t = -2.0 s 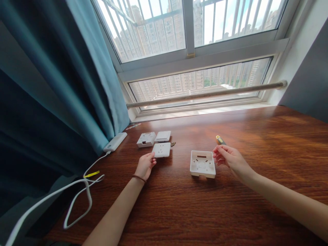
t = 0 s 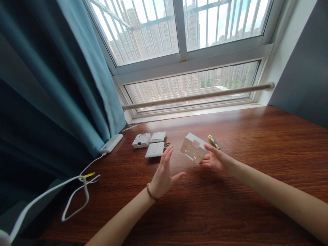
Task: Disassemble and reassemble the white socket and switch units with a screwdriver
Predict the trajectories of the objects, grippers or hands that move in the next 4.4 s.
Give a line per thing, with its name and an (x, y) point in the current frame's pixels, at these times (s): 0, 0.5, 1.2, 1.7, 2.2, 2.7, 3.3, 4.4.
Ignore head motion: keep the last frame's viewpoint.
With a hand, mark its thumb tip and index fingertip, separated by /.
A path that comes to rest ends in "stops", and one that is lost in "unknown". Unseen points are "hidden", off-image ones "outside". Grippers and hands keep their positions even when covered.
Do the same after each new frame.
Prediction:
white plastic mounting box: (194, 148) (196, 149) (196, 169) (155, 157) (134, 151) stops
yellow and grey screwdriver: (215, 143) (215, 143) (215, 143) (215, 143) (215, 143) (215, 143) (215, 143) (207, 142)
left hand: (184, 172)/(174, 150) (196, 170)/(179, 145) (194, 178)/(200, 163) unknown
right hand: (203, 148)/(196, 149) (203, 150)/(190, 154) (198, 170)/(198, 146) (197, 173)/(195, 147) (198, 171)/(193, 150) (198, 170)/(193, 150) unknown

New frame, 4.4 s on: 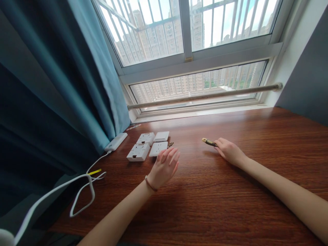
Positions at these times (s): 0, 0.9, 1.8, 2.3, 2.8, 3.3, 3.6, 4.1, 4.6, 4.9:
yellow and grey screwdriver: (211, 143) (178, 145) (175, 145) stops
left hand: (176, 164)/(180, 154) (179, 153)/(177, 152) (177, 153)/(174, 155) (179, 154)/(174, 155) (190, 160)/(187, 147) (205, 184)/(210, 153) (207, 199)/(221, 169) (207, 232)/(228, 199) (209, 229)/(227, 181) (208, 228)/(224, 175)
right hand: (216, 148)/(215, 149) (207, 161)/(200, 152) (207, 162)/(200, 151) (206, 163)/(200, 152) (205, 166)/(202, 149) (215, 192)/(203, 158) (212, 205)/(193, 174) (217, 228)/(192, 196) (213, 223)/(191, 191) (213, 222)/(191, 189)

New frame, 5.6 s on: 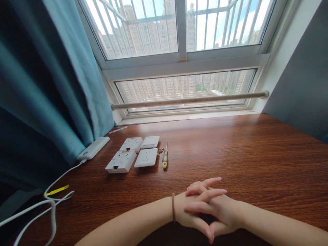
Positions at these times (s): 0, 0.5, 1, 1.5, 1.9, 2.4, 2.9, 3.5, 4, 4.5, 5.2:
left hand: outside/(225, 195) outside/(225, 194) (214, 242)/(227, 197) (216, 240)/(227, 197) (218, 236)/(226, 201) (218, 237)/(225, 201) (217, 237)/(225, 201) (216, 235)/(225, 201) (217, 237)/(225, 201) (217, 236)/(225, 201) (218, 228)/(223, 200)
right hand: outside/(185, 210) outside/(185, 210) (204, 233)/(186, 209) (205, 231)/(186, 209) stops

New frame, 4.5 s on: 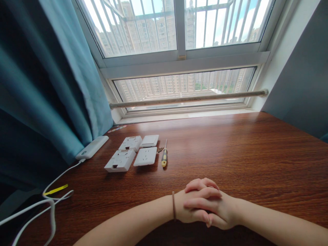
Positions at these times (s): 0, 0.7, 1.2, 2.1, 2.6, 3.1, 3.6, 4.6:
yellow and grey screwdriver: (165, 157) (165, 157) (165, 157) (174, 147) (203, 175) (244, 151) (248, 154) (248, 156)
left hand: (216, 233)/(223, 198) (216, 225)/(222, 198) (204, 182)/(205, 164) (175, 158)/(174, 158) (204, 189)/(203, 168) (209, 210)/(214, 206) stops
right hand: (203, 227)/(185, 207) (203, 226)/(186, 207) (206, 183)/(205, 159) (204, 166)/(200, 162) (203, 175)/(200, 177) (243, 152)/(243, 153) (248, 155)/(252, 159) (246, 157)/(253, 160)

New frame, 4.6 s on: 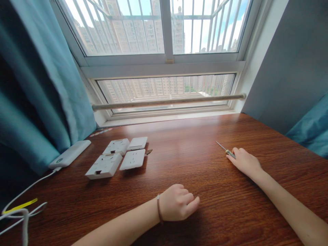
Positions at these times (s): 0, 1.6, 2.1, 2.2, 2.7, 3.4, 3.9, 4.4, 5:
white socket module with grey base: (133, 159) (135, 161) (134, 162) (134, 162) (140, 163) (193, 163) (192, 165) (191, 165) (190, 160)
white socket cover frame: (133, 159) (135, 161) (134, 162) (134, 162) (140, 163) (193, 163) (192, 165) (191, 165) (190, 160)
left hand: (195, 206)/(199, 201) (125, 161)/(122, 158) unknown
right hand: (228, 154)/(234, 156) (142, 171)/(143, 159) (142, 172)/(141, 161) (142, 172)/(141, 161) (148, 160)/(149, 158) (198, 157)/(195, 159) (195, 160)/(193, 161) (200, 181)/(193, 151) (196, 176)/(195, 151)

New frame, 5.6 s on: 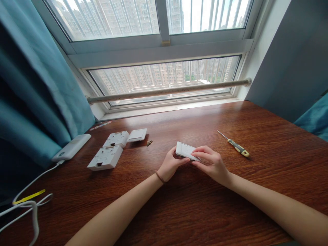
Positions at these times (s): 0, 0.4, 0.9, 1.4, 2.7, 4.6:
white socket module with grey base: (187, 151) (185, 151) (185, 151) (185, 152) (184, 149) (194, 145)
white socket cover frame: (187, 151) (185, 151) (186, 150) (187, 144) (206, 134) (207, 134)
white plastic mounting box: (106, 158) (106, 158) (106, 158) (106, 158) (106, 158) (117, 146)
left hand: (190, 160)/(187, 150) (192, 162)/(186, 148) (192, 163)/(181, 143) (190, 161)/(177, 138) (190, 160)/(176, 140) (117, 145)/(112, 138)
right hand: (195, 163)/(191, 156) (196, 163)/(190, 156) (197, 161)/(191, 157) (200, 154)/(196, 152) (214, 139)/(210, 139) (201, 146)/(199, 142)

